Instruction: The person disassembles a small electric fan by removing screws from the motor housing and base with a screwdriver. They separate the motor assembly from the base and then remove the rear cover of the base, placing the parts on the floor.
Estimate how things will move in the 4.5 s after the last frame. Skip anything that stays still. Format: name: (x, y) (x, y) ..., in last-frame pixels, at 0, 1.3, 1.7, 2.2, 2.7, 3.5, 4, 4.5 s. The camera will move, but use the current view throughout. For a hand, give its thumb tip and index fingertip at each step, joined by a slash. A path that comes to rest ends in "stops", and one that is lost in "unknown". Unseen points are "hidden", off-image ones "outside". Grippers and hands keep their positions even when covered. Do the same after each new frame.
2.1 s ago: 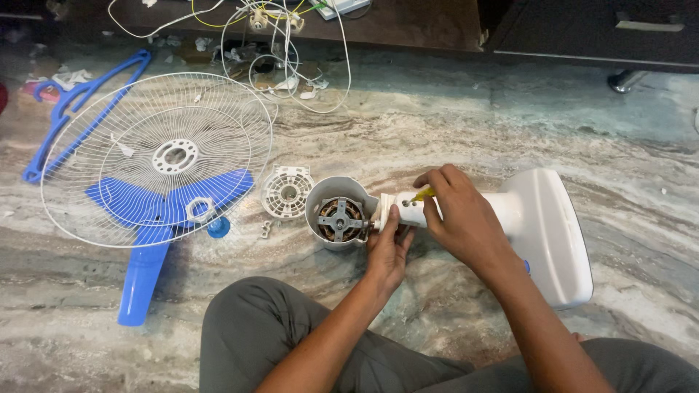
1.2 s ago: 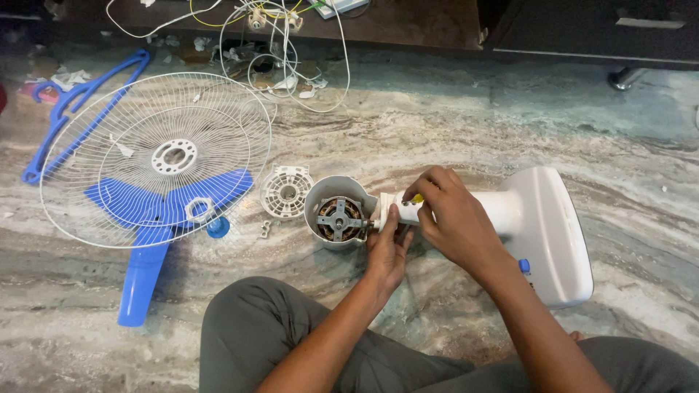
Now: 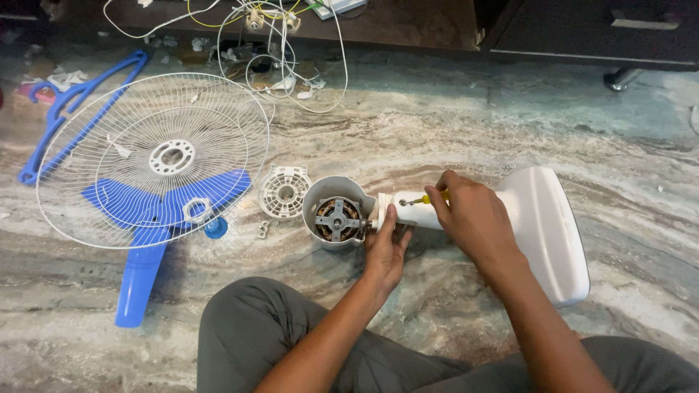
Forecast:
yellow-handled screwdriver: (428, 199) (420, 196) (422, 201) (419, 199) (414, 201) (421, 197) (427, 200) (417, 202)
right hand: (429, 190)/(443, 193) (426, 206)/(412, 192) (422, 191)/(431, 190) (401, 205)/(411, 183) (419, 208)/(412, 196) (424, 204)/(419, 191) (429, 188)/(444, 196) (420, 215)/(411, 198)

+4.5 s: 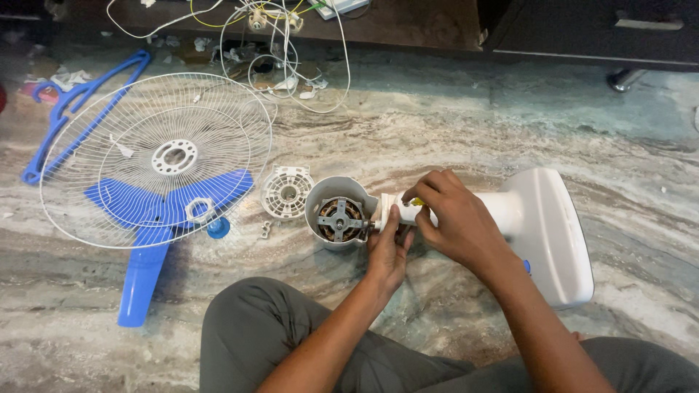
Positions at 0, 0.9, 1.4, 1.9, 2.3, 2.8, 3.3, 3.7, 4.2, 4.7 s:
right hand: (421, 215)/(412, 199) (427, 212)/(409, 192) (425, 199)/(423, 184) (416, 199)/(430, 183) (426, 204)/(418, 189) (428, 190)/(439, 188) (429, 216)/(411, 196) (434, 193)/(443, 193) (432, 217)/(410, 195) (427, 205)/(420, 190)

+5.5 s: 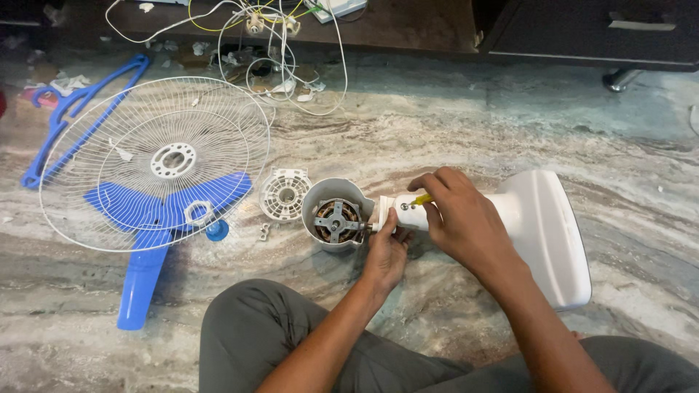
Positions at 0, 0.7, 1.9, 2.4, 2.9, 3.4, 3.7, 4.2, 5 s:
right hand: (428, 209)/(418, 190) (423, 202)/(419, 191) (411, 201)/(420, 183) (420, 198)/(423, 185) (423, 217)/(410, 201) (422, 203)/(418, 185) (419, 208)/(409, 195) (422, 203)/(420, 188) (425, 202)/(421, 191)

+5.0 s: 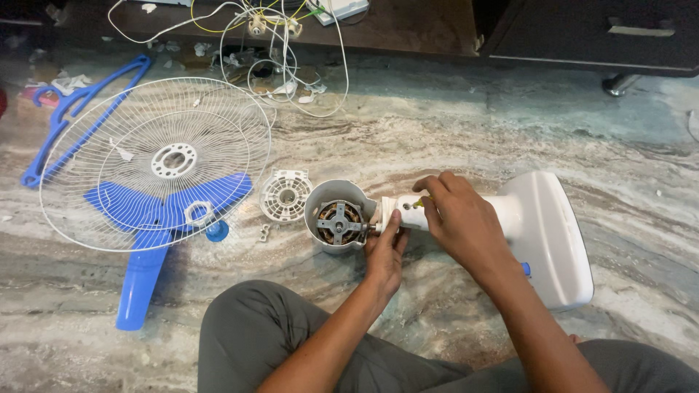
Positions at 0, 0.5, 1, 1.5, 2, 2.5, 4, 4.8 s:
right hand: (425, 202)/(421, 191) (430, 210)/(415, 197) (435, 203)/(417, 193) (439, 204)/(422, 193) (416, 193)/(419, 179) (433, 217)/(413, 191) (427, 193)/(417, 171) (428, 190)/(427, 180)

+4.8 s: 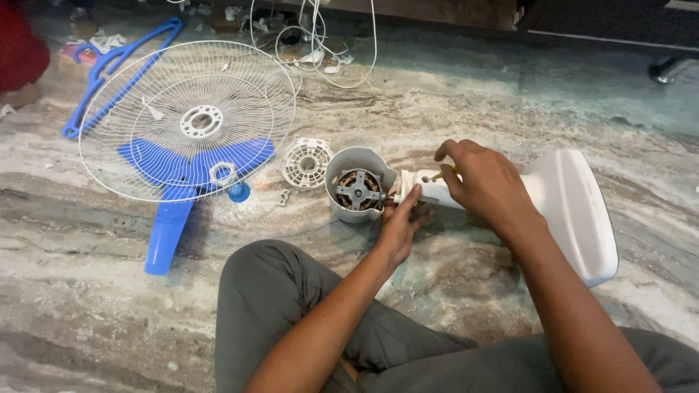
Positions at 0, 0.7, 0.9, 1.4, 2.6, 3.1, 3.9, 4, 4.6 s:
right hand: (444, 168)/(444, 158) (432, 180)/(445, 168) (446, 176)/(451, 169) (435, 186)/(442, 165) (448, 168)/(453, 161) (456, 181)/(428, 168) (458, 177)/(433, 170) (451, 180)/(431, 167) (446, 172)/(441, 162)

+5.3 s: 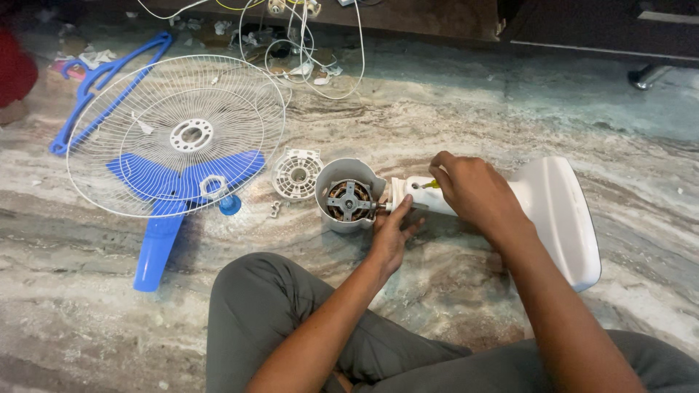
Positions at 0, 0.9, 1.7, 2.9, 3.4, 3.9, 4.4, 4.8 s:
right hand: (433, 173)/(440, 168) (430, 190)/(421, 172) (426, 195)/(420, 166) (433, 176)/(431, 163) (448, 195)/(415, 168) (432, 185)/(431, 169) (429, 188)/(421, 165) (444, 184)/(423, 173)

